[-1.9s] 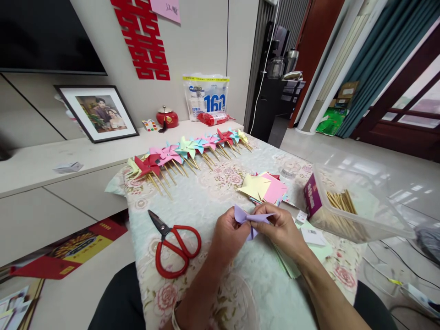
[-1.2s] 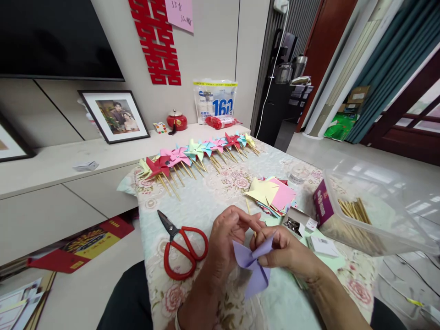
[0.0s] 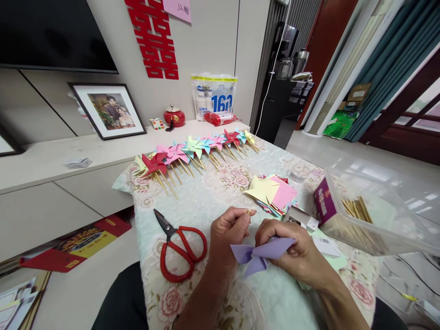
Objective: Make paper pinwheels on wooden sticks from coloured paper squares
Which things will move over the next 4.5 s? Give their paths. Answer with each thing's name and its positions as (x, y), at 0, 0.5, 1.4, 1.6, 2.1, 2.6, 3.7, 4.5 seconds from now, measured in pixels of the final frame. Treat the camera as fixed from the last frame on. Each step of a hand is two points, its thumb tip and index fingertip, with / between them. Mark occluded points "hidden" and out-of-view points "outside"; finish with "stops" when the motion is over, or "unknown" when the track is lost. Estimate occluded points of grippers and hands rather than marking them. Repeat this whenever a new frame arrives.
purple paper pinwheel: (258, 254) (274, 245) (282, 240) (282, 241) (285, 240) (287, 238) (289, 239) (260, 214)
wooden stick: (247, 214) (257, 214) (264, 222) (265, 223) (267, 224) (268, 224) hidden (252, 241)
left hand: (253, 214)/(253, 213) (259, 220)/(259, 215) (265, 224)/(266, 224) (265, 224)/(266, 224) (265, 225)/(266, 226) (263, 227)/(269, 227) (265, 233)/(275, 231) (260, 237)/(261, 225)
right hand: (262, 248)/(264, 254) (269, 232)/(268, 236) (273, 225)/(270, 231) (273, 225)/(271, 231) (277, 224)/(276, 230) (278, 227)/(275, 222) (282, 226)/(278, 228) (278, 211)/(271, 203)

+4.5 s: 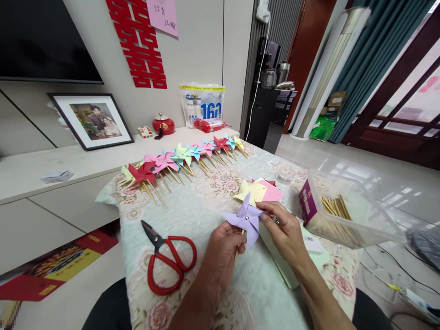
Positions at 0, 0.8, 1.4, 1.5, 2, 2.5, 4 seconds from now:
purple paper pinwheel: (246, 218) (247, 218) (251, 220) (245, 215) (238, 210) (238, 212) (220, 185)
wooden stick: (239, 245) (243, 234) (246, 234) (240, 244) (237, 248) (238, 249) (230, 214)
left hand: (247, 240)/(248, 228) (246, 236)/(247, 228) (249, 238)/(250, 231) (247, 235)/(247, 226) (247, 227)/(240, 218) (247, 227)/(239, 218) (219, 215)/(221, 207)
right hand: (264, 214)/(256, 206) (260, 217)/(257, 211) (262, 216)/(262, 210) (265, 214)/(265, 209) (253, 222)/(248, 213) (255, 223)/(250, 218) (229, 230)/(231, 236)

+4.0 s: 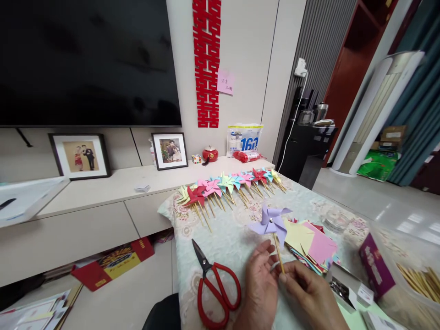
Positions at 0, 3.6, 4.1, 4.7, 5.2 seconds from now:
purple paper pinwheel: (270, 221) (243, 179) stops
wooden stick: (278, 254) (247, 189) (251, 193) stops
left hand: (270, 253)/(270, 244) (291, 249)/(296, 248) (280, 265)/(291, 254) (277, 263)/(287, 241) (279, 261)/(287, 239)
right hand: (279, 273)/(280, 281) (249, 200)/(247, 197) (332, 240)/(329, 235) (331, 242)/(323, 238) (326, 241)/(320, 236)

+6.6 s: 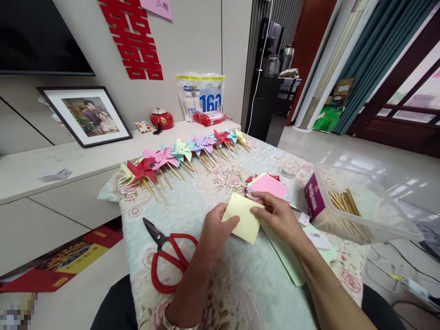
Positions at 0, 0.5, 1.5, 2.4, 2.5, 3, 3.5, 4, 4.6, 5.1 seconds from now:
yellow paper square: (243, 217) (240, 227) (234, 226) (241, 223) (243, 227) (245, 227) (241, 225) (237, 221) stops
left hand: (242, 218)/(239, 211) (226, 221)/(223, 204) (226, 219)/(227, 215) (228, 211)/(232, 214) (231, 213)/(233, 216) (235, 224)/(236, 219) (236, 225)/(235, 220) (232, 226)/(228, 217) (232, 219)/(225, 213) (233, 220)/(224, 206)
right hand: (253, 209)/(249, 196) (251, 215)/(242, 205) (245, 244)/(227, 215) (244, 229)/(240, 204) (245, 227)/(242, 202) (251, 228)/(243, 210) (249, 228)/(244, 231) (248, 236)/(246, 239) stops

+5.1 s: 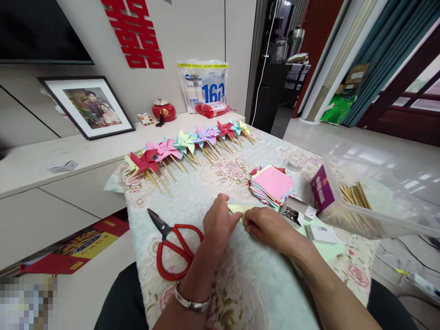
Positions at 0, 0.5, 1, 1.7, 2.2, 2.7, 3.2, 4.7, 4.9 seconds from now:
yellow paper square: (239, 210) (240, 211) (243, 213) (246, 215) (247, 215) (250, 220) (253, 208) (241, 211) (241, 211)
left hand: (237, 212)/(228, 198) (235, 210)/(232, 201) (231, 209)/(228, 201) (231, 209)/(229, 202) (234, 210)/(230, 203) (239, 211)/(239, 206) (250, 208)/(246, 205) (235, 214)/(235, 217) (234, 215)/(234, 218)
right hand: (254, 227)/(250, 232) (251, 227)/(241, 224) (258, 232)/(245, 233) (262, 249)/(255, 246) (257, 242)/(255, 240) (256, 208)/(250, 196) (258, 204)/(250, 194) (251, 217)/(245, 214) (249, 218)/(244, 213)

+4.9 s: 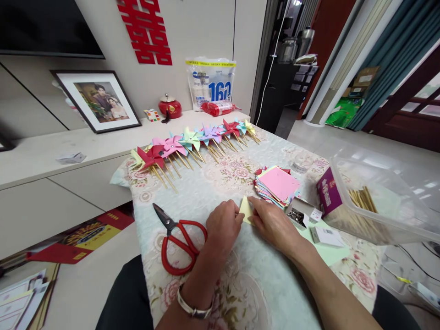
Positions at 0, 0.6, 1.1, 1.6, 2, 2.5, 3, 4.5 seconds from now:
yellow paper square: (245, 210) (245, 210) (244, 210) (244, 210) (244, 209) (253, 209) (261, 207) (222, 182)
left hand: (239, 214)/(238, 216) (237, 214)/(238, 213) (237, 213)/(238, 215) (236, 214)/(235, 211) (238, 216)/(235, 214) (246, 211)/(243, 209) (255, 212)/(251, 214) (216, 187)/(214, 192)
right hand: (254, 217)/(249, 211) (255, 216)/(246, 214) (256, 217)/(250, 225) (254, 217)/(247, 218) (255, 217)/(249, 218) (255, 203)/(256, 189) (255, 203)/(254, 188) (215, 238)/(220, 240)

